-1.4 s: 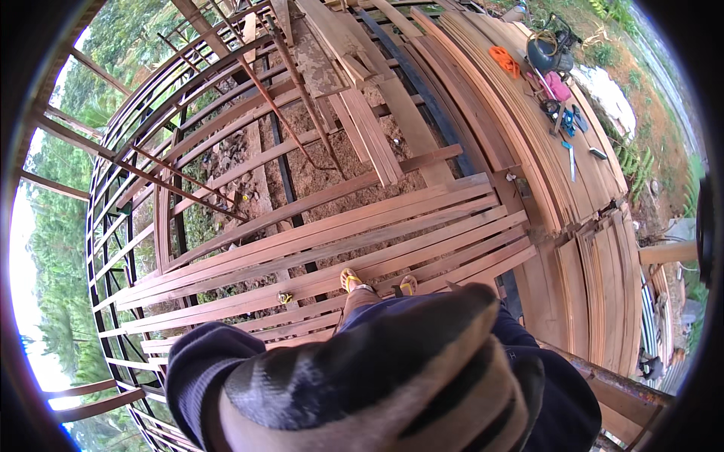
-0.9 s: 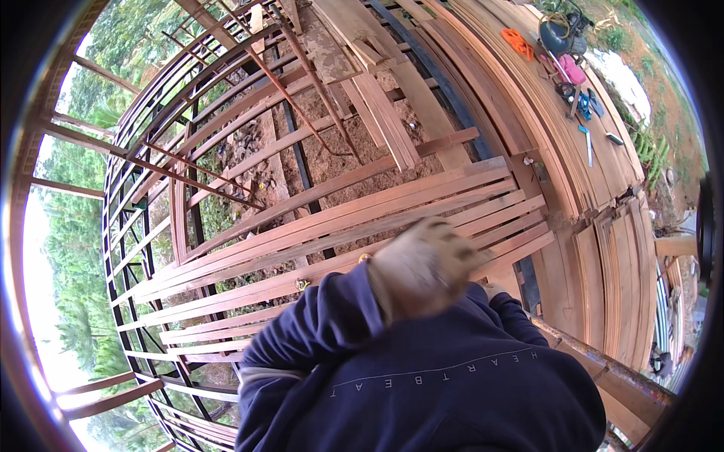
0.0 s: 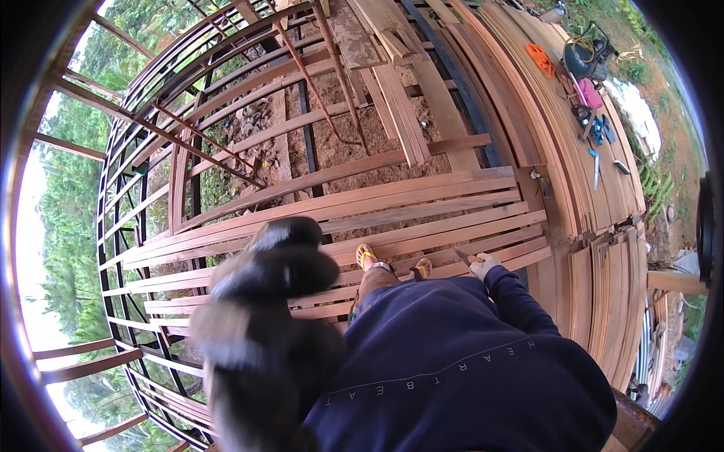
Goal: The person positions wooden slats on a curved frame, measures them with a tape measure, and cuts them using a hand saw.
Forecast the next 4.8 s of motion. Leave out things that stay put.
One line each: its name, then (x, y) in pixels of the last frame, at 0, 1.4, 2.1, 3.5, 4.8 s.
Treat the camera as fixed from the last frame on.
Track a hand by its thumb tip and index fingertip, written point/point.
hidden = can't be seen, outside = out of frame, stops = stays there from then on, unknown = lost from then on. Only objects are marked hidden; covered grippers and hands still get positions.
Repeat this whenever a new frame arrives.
hand saw with wooden handle: (465, 259) (447, 231) (420, 253) (296, 246) (275, 239)
left hand: (313, 344)/(310, 313) (329, 324)/(334, 326) (289, 317)/(294, 318) (188, 362)/(194, 364) (221, 317)/(225, 322)
right hand: (478, 267)/(479, 267) (453, 236)/(454, 233) (420, 258)/(427, 261) (300, 250)/(304, 248) (276, 242)/(283, 244)

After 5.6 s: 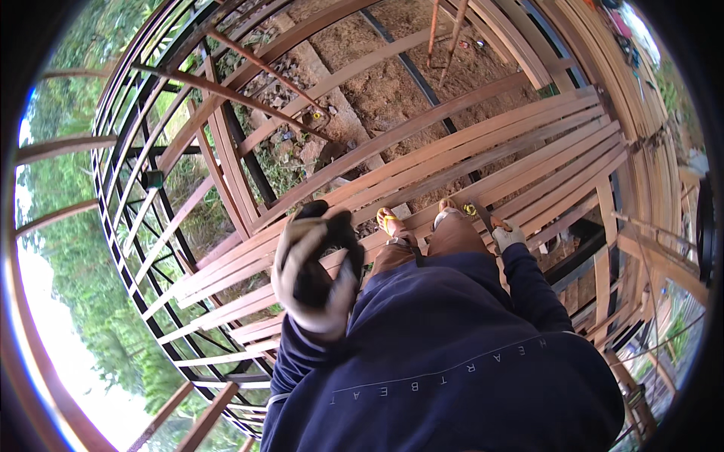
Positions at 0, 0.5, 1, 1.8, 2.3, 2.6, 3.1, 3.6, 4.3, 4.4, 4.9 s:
hand saw with wooden handle: (490, 219) (485, 247) (484, 216) (418, 165) (414, 161) (415, 161) stops
left hand: (346, 235)/(336, 215) (544, 360)/(579, 307) (452, 188)/(476, 143) (389, 229)/(384, 226) (398, 188)/(392, 188) (422, 192)/(418, 193) (417, 189)/(411, 191) stops
right hand: (496, 227)/(497, 227) (495, 260)/(494, 259) (489, 229)/(490, 226) (429, 185)/(435, 175) (422, 184)/(428, 170) (425, 184)/(429, 168) (418, 175)/(422, 162) (419, 174)/(424, 163) (417, 176)/(421, 161) stops

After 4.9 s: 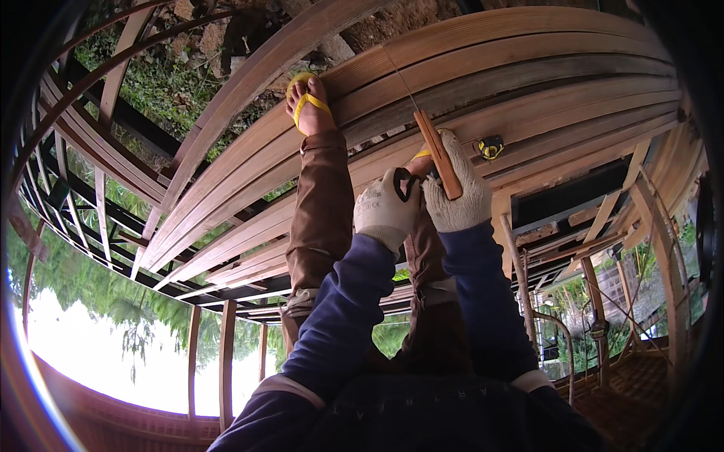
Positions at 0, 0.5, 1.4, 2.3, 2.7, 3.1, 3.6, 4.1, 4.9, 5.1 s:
hand saw with wooden handle: (414, 105) (402, 96) (417, 111) (406, 93) (405, 79) (407, 81) (393, 69) (396, 74) (386, 48) (412, 100)
left hand: (414, 185)/(401, 178) (404, 176)/(393, 172) (367, 46)/(362, 48) (368, 45)/(355, 52) (364, 46)/(352, 51) (380, 124)/(375, 125) (387, 141)/(384, 142) (391, 114)/(389, 122) (391, 101)/(386, 103) (386, 103)/(381, 105)
right hand: (429, 173)/(447, 134) (415, 172)/(436, 129) (432, 201)/(439, 178) (425, 183)/(431, 160) (417, 168)/(424, 139) (430, 150)/(444, 112) (419, 133)/(432, 96) (422, 129)/(437, 99) (412, 99)/(419, 74) (437, 157)/(448, 122)

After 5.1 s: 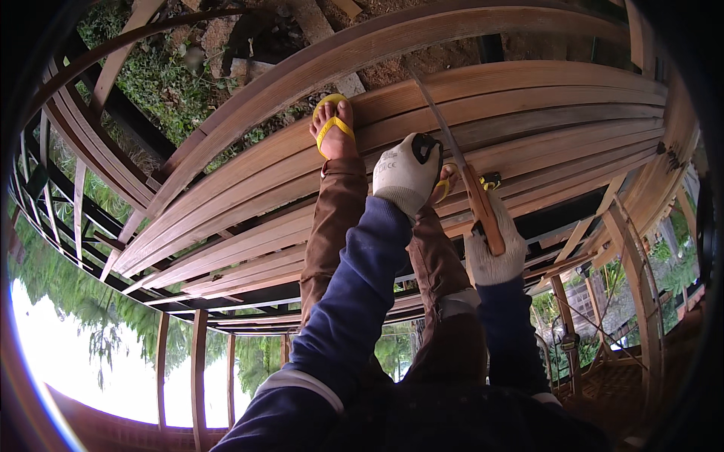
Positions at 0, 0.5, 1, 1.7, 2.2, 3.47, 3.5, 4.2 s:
hand saw with wooden handle: (455, 149) (456, 161) (449, 164) (488, 208) (501, 214) (540, 217) (541, 219) (533, 210)
long grooved wooden slat: (423, 90) (423, 90) (423, 90) (423, 90) (426, 81) (492, 45) (493, 36) (408, 74)
left hand: (435, 149)/(425, 148) (423, 151)/(414, 147) (422, 153)/(414, 149) (422, 153)/(414, 144) (356, 152)/(343, 150) (357, 68)/(336, 59) (352, 63)/(331, 56) (373, 75)/(351, 81)
right hand: (469, 203)/(482, 174) (456, 222)/(474, 192) (444, 210)/(465, 178) (475, 269)/(496, 241) (489, 262)/(514, 241) (526, 261)/(543, 248) (527, 263)/(543, 250) (523, 275)/(538, 254)

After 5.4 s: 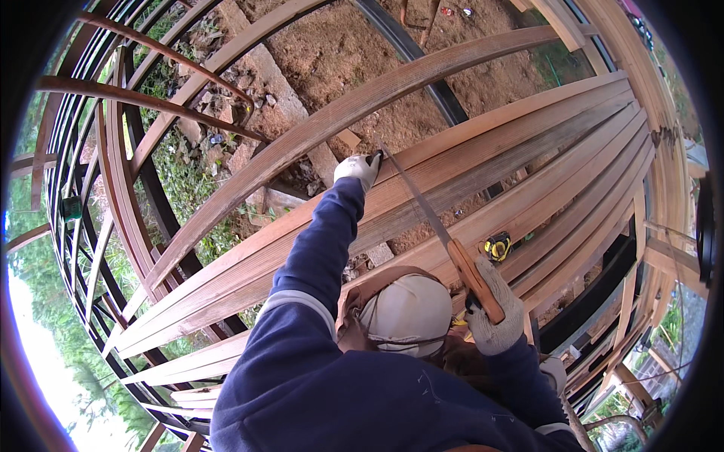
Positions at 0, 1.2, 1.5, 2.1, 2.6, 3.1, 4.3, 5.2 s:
hand saw with wooden handle: (438, 226) (420, 201) (420, 197) (430, 220) (473, 216) (481, 217) (455, 221) (431, 213)
left hand: (378, 155)/(368, 166) (384, 168)/(377, 168) (386, 167)/(379, 168) (382, 167)/(374, 168) (390, 175)/(373, 163) (368, 177)/(345, 162) (358, 189)/(346, 153) (362, 190)/(350, 152)
right hand: (473, 302)/(479, 271) (456, 282)/(467, 238) (461, 279)/(468, 237) (468, 296)/(474, 254) (504, 312)/(520, 277) (507, 314)/(526, 279) (490, 314)/(496, 283) (473, 303)/(483, 265)

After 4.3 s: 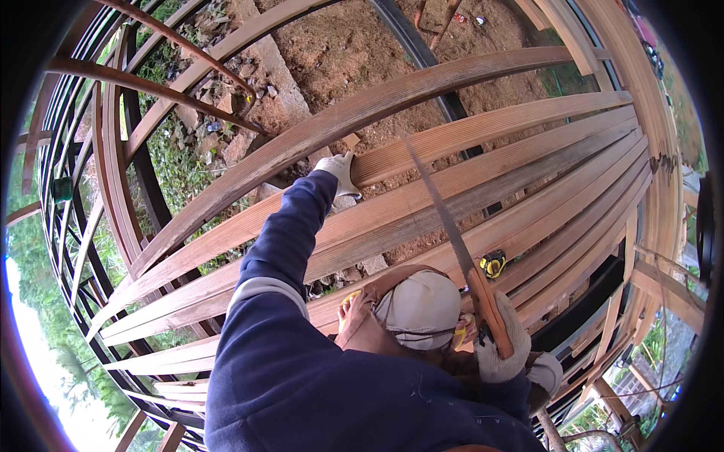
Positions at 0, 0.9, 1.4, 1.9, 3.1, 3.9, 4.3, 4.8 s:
hand saw with wooden handle: (457, 241) (435, 232) (428, 240) (424, 222) (411, 193) (388, 157) (387, 150) (487, 219)
left hand: (358, 196)/(348, 157) (362, 197)/(353, 157) (361, 197)/(353, 156) (360, 197)/(355, 157) (358, 174)/(342, 176) (358, 168)/(343, 174) (359, 171)/(343, 177) (350, 172)/(335, 175)
right hand: (483, 333)/(492, 304) (469, 323)/(481, 288) (466, 323)/(477, 286) (453, 312)/(463, 274) (449, 273)/(461, 231) (422, 197)/(425, 176) (418, 181)/(420, 163) (538, 321)/(546, 275)

